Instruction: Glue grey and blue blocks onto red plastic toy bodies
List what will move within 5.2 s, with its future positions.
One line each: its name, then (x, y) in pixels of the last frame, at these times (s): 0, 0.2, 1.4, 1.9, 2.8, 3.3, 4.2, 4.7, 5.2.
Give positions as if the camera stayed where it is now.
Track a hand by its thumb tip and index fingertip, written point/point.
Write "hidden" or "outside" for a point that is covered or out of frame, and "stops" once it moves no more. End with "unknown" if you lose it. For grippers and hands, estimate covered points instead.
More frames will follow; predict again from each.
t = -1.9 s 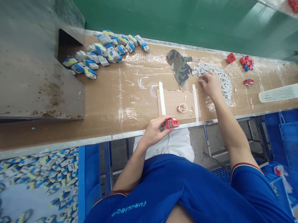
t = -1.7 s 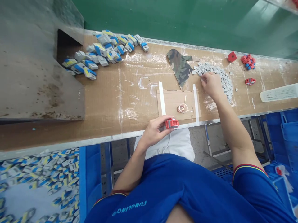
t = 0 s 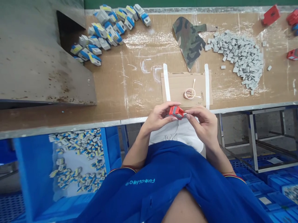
red plastic toy body: (176, 112) (176, 112) (166, 112) (162, 109) (161, 115) (158, 116) (165, 115) (168, 128) (175, 143)
grey, blue and yellow block: (146, 19) (146, 19) (141, 9) (150, 34) (186, 119) (178, 120) (172, 117) (172, 123) (176, 136)
left hand: (178, 120)/(180, 106) (178, 120)/(180, 107) (169, 120)/(170, 109) (163, 117)/(166, 103) (163, 126)/(167, 108) (161, 126)/(163, 108) (170, 125)/(169, 113) (169, 129)/(170, 120) (176, 150)/(175, 130)
right hand: (186, 116)/(184, 115) (186, 115)/(183, 115) (145, 22)/(142, 9) (151, 45)/(154, 40) (181, 129)/(183, 111) (176, 126)/(174, 108) (170, 124)/(167, 112) (167, 131)/(172, 108) (172, 147)/(169, 127)

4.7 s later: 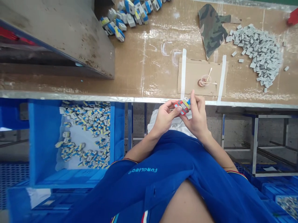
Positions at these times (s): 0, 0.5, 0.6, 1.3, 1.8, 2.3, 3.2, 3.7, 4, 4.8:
red plastic toy body: (180, 108) (185, 123) (185, 120) (188, 119) (186, 116) (187, 117) (184, 117) (180, 114) (181, 115) (189, 107)
grey, blue and yellow block: (186, 103) (188, 115) (187, 113) (189, 112) (186, 109) (188, 110) (185, 110) (182, 107) (186, 108) (193, 100)
left hand: (182, 108)/(182, 104) (186, 130)/(187, 111) (186, 128)/(186, 110) (190, 125)/(189, 108) (186, 123)/(186, 105) (187, 123)/(187, 105) (184, 119)/(185, 107) (178, 119)/(180, 104) (179, 119)/(182, 105) (188, 115)/(191, 99)
right hand: (178, 112)/(189, 89) (182, 127)/(184, 106) (182, 125)/(185, 106) (188, 122)/(192, 108) (187, 119)/(189, 105) (188, 121)/(192, 106) (184, 119)/(186, 107) (180, 118)/(185, 103) (175, 121)/(188, 102) (184, 113)/(194, 96)

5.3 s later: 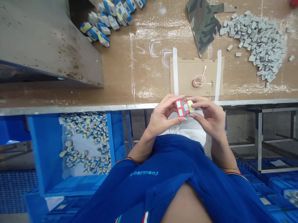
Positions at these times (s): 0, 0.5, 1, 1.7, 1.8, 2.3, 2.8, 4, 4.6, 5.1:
red plastic toy body: (182, 108) (178, 105) (180, 103) (178, 103) (177, 103) (179, 106) (178, 115) (181, 118) stops
grey, blue and yellow block: (190, 107) (204, 102) (195, 103) (188, 103) (187, 101) (186, 99) (180, 105) (181, 112) stops
left hand: (188, 124)/(186, 97) (174, 112)/(183, 93) (174, 111)/(182, 92) (182, 120)/(180, 94) (183, 120)/(179, 94) (181, 115)/(179, 96) (179, 127)/(179, 97) (181, 120)/(180, 110) stops
right hand: (188, 116)/(191, 107) (211, 106)/(208, 97) (192, 117)/(202, 97) (184, 114)/(189, 99) (183, 114)/(187, 99) (178, 121)/(189, 91) (182, 124)/(186, 101) (183, 120)/(183, 109) stops

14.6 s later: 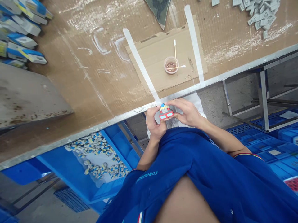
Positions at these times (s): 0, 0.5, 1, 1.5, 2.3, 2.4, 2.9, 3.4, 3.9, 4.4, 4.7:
red plastic toy body: (166, 114) (166, 114) (167, 114) (167, 114) (166, 114) (166, 114) (166, 114) (167, 114) (166, 131) (172, 136) (171, 133)
grey, blue and yellow block: (163, 107) (164, 108) (164, 107) (164, 108) (164, 107) (164, 107) (164, 107) (165, 107) (162, 122) (167, 125) (167, 121)
left hand: (167, 118)/(160, 107) (167, 117)/(160, 107) (167, 118)/(161, 107) (167, 117)/(161, 107) (166, 117)/(160, 107) (166, 117)/(160, 107) (166, 117)/(160, 107) (168, 117)/(161, 107) (168, 135)/(157, 122) (183, 149)/(162, 125) (184, 148)/(162, 122)
right hand: (168, 116)/(163, 105) (168, 117)/(163, 106) (168, 117)/(164, 106) (168, 117)/(164, 105) (169, 117)/(163, 105) (169, 116)/(163, 105) (168, 118)/(163, 105) (169, 117)/(164, 105) (170, 132)/(161, 120) (176, 139)/(168, 118) (178, 136)/(171, 111)

